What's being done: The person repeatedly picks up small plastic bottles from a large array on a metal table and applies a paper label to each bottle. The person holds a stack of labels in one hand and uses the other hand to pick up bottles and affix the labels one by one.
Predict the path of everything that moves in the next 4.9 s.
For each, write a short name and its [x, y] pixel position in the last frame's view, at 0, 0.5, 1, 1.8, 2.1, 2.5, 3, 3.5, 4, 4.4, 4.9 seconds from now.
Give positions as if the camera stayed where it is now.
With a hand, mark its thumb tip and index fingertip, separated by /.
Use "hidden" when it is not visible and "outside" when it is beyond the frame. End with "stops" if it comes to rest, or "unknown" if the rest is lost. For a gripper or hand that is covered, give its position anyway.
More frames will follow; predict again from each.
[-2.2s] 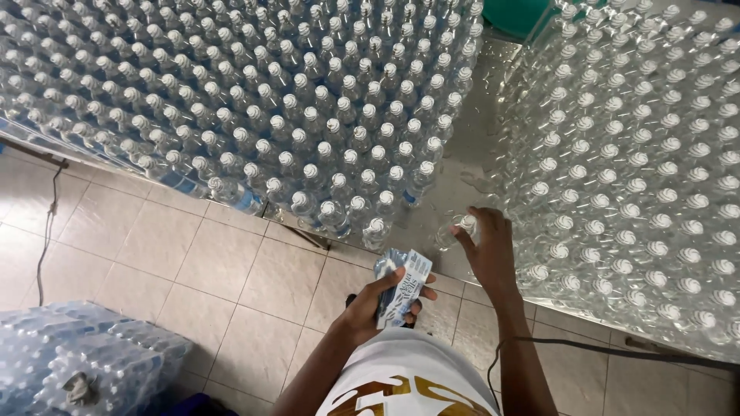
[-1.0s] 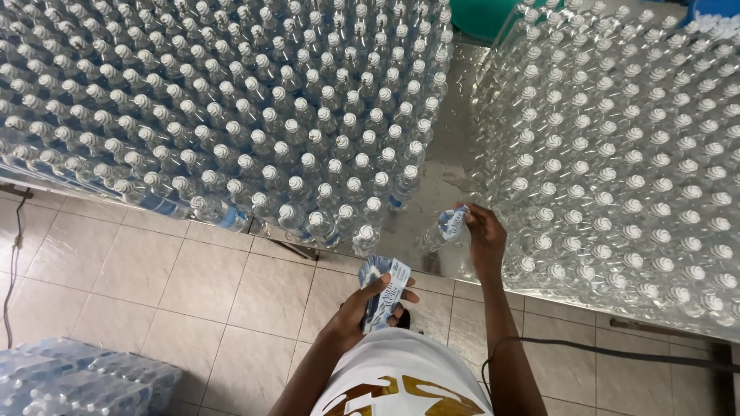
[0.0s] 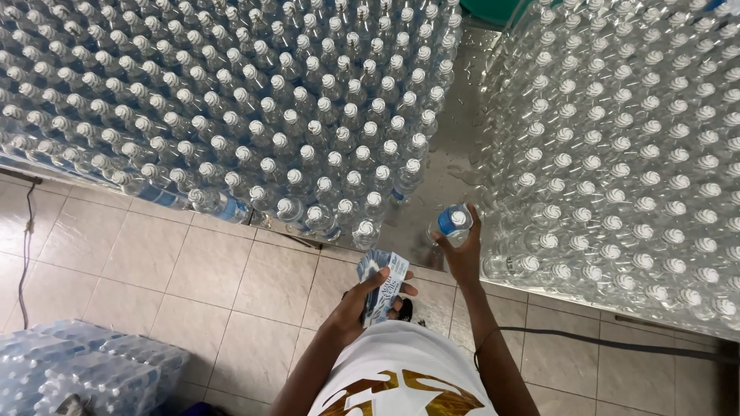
stack of blue and white labels: [382, 284] [367, 288] [360, 294] [359, 297] [389, 297] [416, 302] [428, 304] [427, 306] [392, 302] [370, 293] [341, 292]
clear bottle with white cap: [452, 224] [449, 224] [447, 227] [399, 199] stops
clear bottle with white cap: [521, 266] [521, 266] [521, 266] [521, 266] [509, 260] [495, 252] [452, 229] [452, 229] [445, 223] [439, 222] [425, 226]
blue and white label: [450, 221] [447, 223] [439, 232] hidden hidden hidden hidden hidden hidden hidden hidden
blue and white label: hidden hidden hidden hidden hidden hidden hidden [457, 267] [446, 219] [433, 225] [415, 230]
left hand: [386, 271]/[411, 276] [370, 274]/[396, 277] [362, 280]/[390, 282] [359, 283]/[387, 284] [393, 283]/[417, 288] [420, 290]/[443, 296] [432, 286]/[459, 291] [429, 290]/[453, 295] [394, 288]/[419, 290] [373, 279]/[399, 285] [343, 279]/[370, 284]
right hand: [434, 233]/[469, 205] [434, 227]/[473, 210] [427, 237]/[450, 225] [409, 240]/[418, 217] [508, 270]/[530, 253] [495, 247]/[507, 240] [447, 285]/[449, 251] [474, 255]/[470, 245] [455, 238]/[463, 212] [430, 233]/[452, 214] [412, 241]/[431, 221]

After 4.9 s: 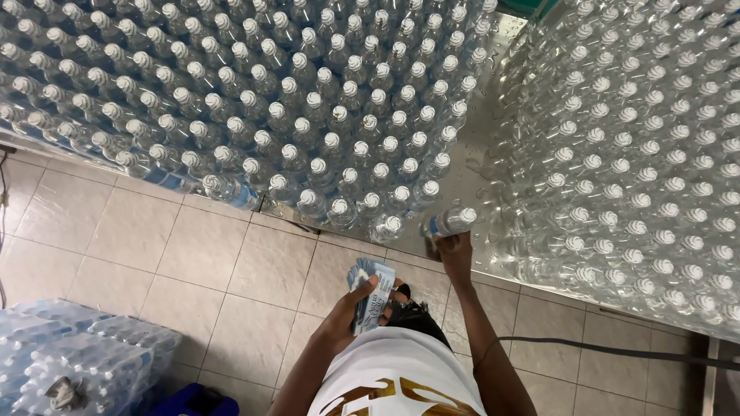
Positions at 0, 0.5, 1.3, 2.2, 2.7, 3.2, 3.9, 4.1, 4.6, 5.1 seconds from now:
stack of blue and white labels: [371, 292] [380, 289] [450, 287] [464, 297] [441, 289] [429, 287] [390, 283] [391, 285] [434, 271] [480, 255]
clear bottle with white cap: [449, 223] [410, 220] stops
clear bottle with white cap: hidden hidden [481, 240] [481, 241] [481, 241] [468, 240] [444, 198] [439, 186] stops
clear bottle with white cap: hidden hidden hidden hidden hidden hidden hidden hidden [529, 177] [512, 192]
blue and white label: hidden hidden hidden [488, 279] [482, 238] [471, 238] [439, 208] [442, 200] hidden hidden
left hand: [376, 280]/[400, 284] [385, 275]/[408, 280] [457, 271]/[480, 280] [472, 284]/[488, 293] [444, 277]/[464, 281] [435, 275]/[453, 283] [395, 274]/[418, 279] [396, 276]/[421, 284] [440, 262]/[461, 271] [490, 240]/[508, 254]
right hand: [433, 238]/[453, 218] [532, 190]/[565, 176] [482, 257]/[489, 234] [496, 274]/[499, 259] [501, 242]/[494, 225] [461, 251]/[498, 227] [432, 223]/[446, 202] [482, 207]/[495, 181] [527, 168]/[540, 163] [496, 248]/[496, 225]

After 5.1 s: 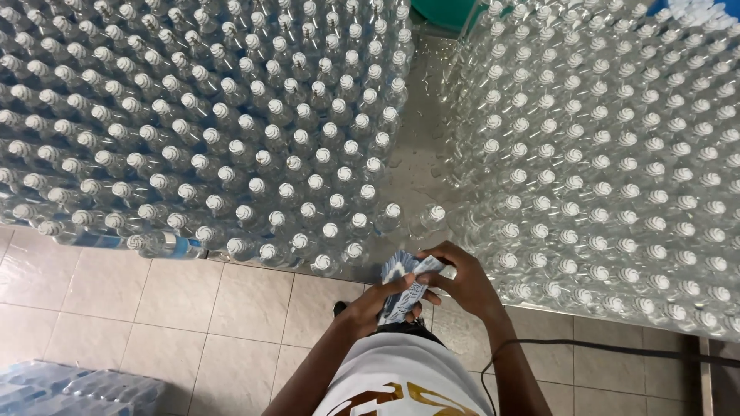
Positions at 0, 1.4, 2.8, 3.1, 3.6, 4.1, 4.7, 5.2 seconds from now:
stack of blue and white labels: [404, 287] [348, 258] [378, 218] [403, 205] [400, 218] [391, 221] [384, 223] [381, 221]
clear bottle with white cap: [429, 220] [426, 213] [393, 201] stops
clear bottle with white cap: hidden hidden [476, 151] [444, 157] [439, 159] stops
blue and white label: [425, 272] [421, 216] hidden hidden hidden hidden hidden hidden
blue and white label: hidden hidden hidden hidden [417, 215] [440, 157] [438, 164] [433, 165]
left hand: [408, 272]/[434, 282] [352, 248]/[380, 255] [382, 204]/[409, 217] [407, 189]/[434, 207] [408, 205]/[431, 221] [396, 209]/[420, 223] [389, 209]/[414, 221] [386, 207]/[409, 220]
right hand: [418, 278]/[419, 254] [422, 231]/[443, 205] [472, 143]/[483, 143] [444, 152]/[458, 149] [424, 207]/[424, 197] [457, 146]/[451, 138] [455, 156]/[451, 147] [423, 171]/[459, 148]

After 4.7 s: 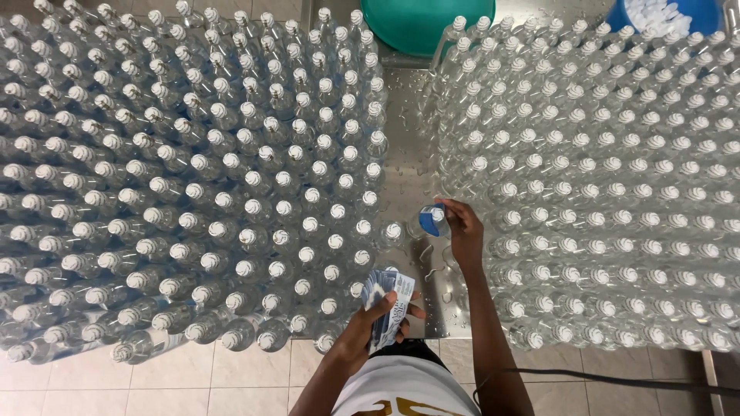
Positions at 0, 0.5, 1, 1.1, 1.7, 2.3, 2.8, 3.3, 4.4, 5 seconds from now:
stack of blue and white labels: [388, 305] [385, 303] [375, 301] [376, 300] [374, 300] [391, 291] [388, 299] [386, 298] [379, 299] [371, 302]
clear bottle with white cap: [434, 218] [432, 217] [426, 221] [425, 218] [394, 195] stops
clear bottle with white cap: [474, 169] [474, 169] [474, 169] [474, 169] [458, 196] [437, 230] [432, 231] [432, 231] [431, 231] [426, 237]
blue and white label: [432, 220] [428, 219] [416, 226] [416, 224] hidden hidden hidden hidden hidden hidden
blue and white label: hidden hidden hidden hidden hidden hidden [413, 278] [435, 221] [428, 232] [418, 240]
left hand: [393, 293]/[419, 295] [389, 292]/[413, 294] [380, 290]/[406, 291] [380, 290]/[406, 290] [376, 290]/[403, 290] [391, 276]/[422, 283] [393, 285]/[417, 287] [394, 289]/[413, 290] [387, 289]/[407, 289] [377, 291]/[398, 292]
right hand: [449, 210]/[443, 200] [418, 227]/[452, 199] [409, 233]/[420, 227] [410, 231]/[421, 224] [472, 159]/[494, 148] [429, 229]/[437, 215] [421, 263]/[420, 250] [450, 208]/[448, 197] [417, 243]/[453, 210] [412, 247]/[436, 232]

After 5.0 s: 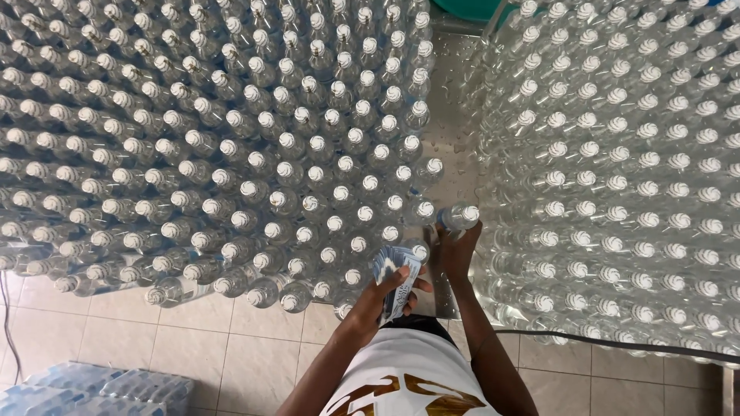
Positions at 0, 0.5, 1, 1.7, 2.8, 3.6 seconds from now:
clear bottle with white cap: [458, 217] [459, 209] [436, 144] stops
clear bottle with white cap: [519, 125] [519, 125] [519, 125] [487, 168] [469, 203] [470, 199]
blue and white label: hidden hidden hidden hidden [455, 231] [469, 194]
left hand: [405, 268]/[425, 270] [401, 266]/[424, 267] [395, 263]/[418, 263] [415, 260]/[442, 266] [418, 267]/[431, 274] [418, 270]/[439, 276]
right hand: [440, 225]/[467, 213] [439, 216]/[466, 201] [432, 174]/[439, 137] [482, 166]/[490, 164] [473, 233]/[471, 218] [452, 205]/[497, 179]

